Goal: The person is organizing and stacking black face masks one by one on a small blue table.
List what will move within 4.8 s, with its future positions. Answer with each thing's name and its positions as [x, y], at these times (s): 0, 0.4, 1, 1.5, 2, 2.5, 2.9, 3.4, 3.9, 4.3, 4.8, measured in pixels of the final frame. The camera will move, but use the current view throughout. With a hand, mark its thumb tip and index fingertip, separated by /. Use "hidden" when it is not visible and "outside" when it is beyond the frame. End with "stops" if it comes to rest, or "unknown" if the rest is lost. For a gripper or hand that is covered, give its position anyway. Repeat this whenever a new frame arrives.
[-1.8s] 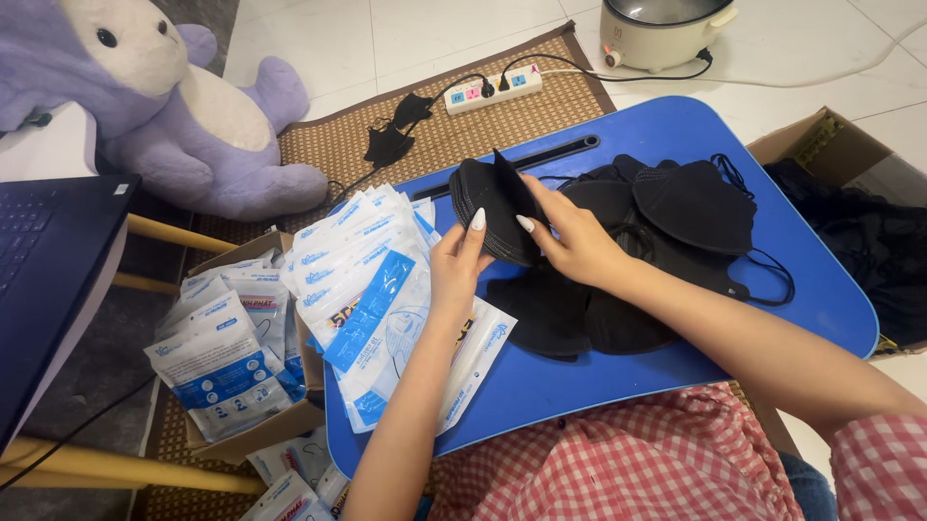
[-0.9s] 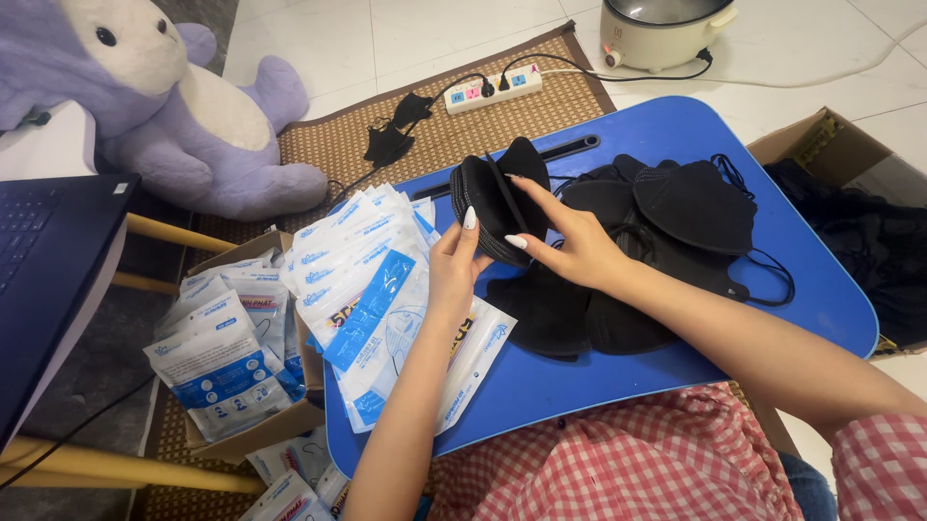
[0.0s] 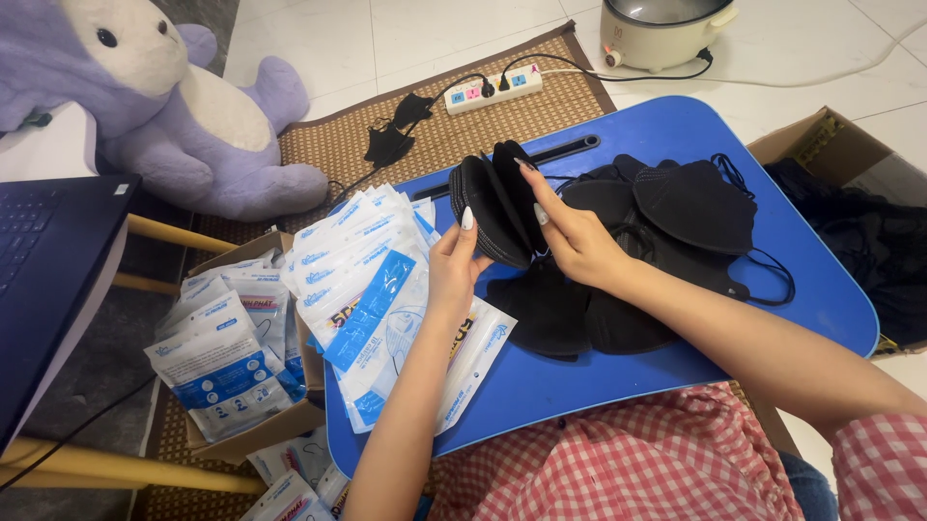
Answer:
right hand: [547, 215]/[528, 168] [524, 236]/[528, 160] [544, 218]/[530, 164] [546, 216]/[527, 168] [546, 216]/[527, 168] [530, 231]/[524, 168] stops

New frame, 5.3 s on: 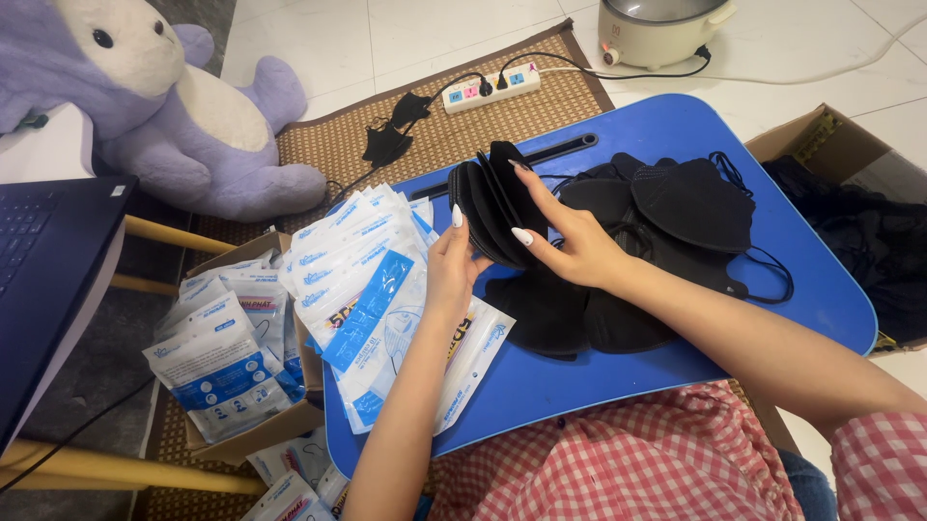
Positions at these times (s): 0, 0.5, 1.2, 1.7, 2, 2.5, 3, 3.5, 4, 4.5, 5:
stack of black face masks: [495, 207] [495, 207] [495, 208] [495, 208] [496, 208] [485, 207] [470, 195] [486, 192] [509, 186] [500, 204] [482, 206]
left hand: [463, 214]/[490, 205] [462, 215]/[490, 205] [461, 214]/[490, 206] [461, 214]/[490, 205] [456, 214]/[486, 203] [475, 216]/[486, 205] [464, 217]/[451, 198] [474, 236]/[484, 193] [494, 238]/[510, 203] [459, 222]/[450, 200] [466, 229]/[457, 205]
right hand: [527, 234]/[522, 169] [528, 234]/[523, 168] [527, 235]/[522, 170] [527, 234]/[522, 169] [528, 234]/[523, 170] [505, 256]/[493, 191] [528, 217]/[513, 197] [504, 257]/[489, 229] [530, 212]/[518, 200] [522, 221]/[520, 192] [567, 212]/[548, 174]

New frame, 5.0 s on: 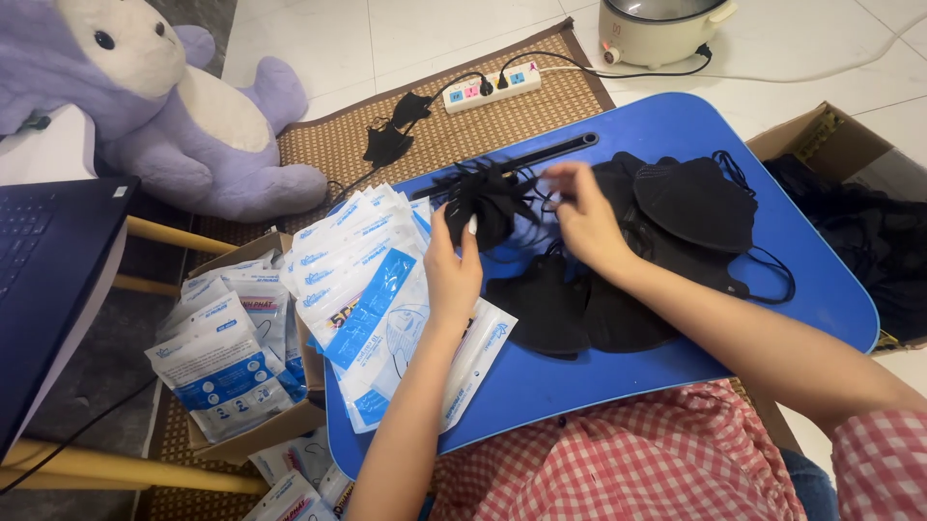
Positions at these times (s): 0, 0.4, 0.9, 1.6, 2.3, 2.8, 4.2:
stack of black face masks: [482, 204] [503, 214] [504, 215] [502, 215] [493, 215] [502, 215] [503, 205]
left hand: [466, 227]/[457, 204] [485, 234]/[498, 206] [486, 226]/[473, 189] [489, 227]/[484, 200] [469, 222]/[462, 196] [469, 244]/[468, 222] [488, 216]/[475, 200]
right hand: [567, 211]/[548, 173] [512, 234]/[502, 199] [522, 218]/[524, 202] [527, 213]/[510, 174] [528, 223]/[527, 150] [556, 223]/[554, 145] [533, 197]/[536, 213]

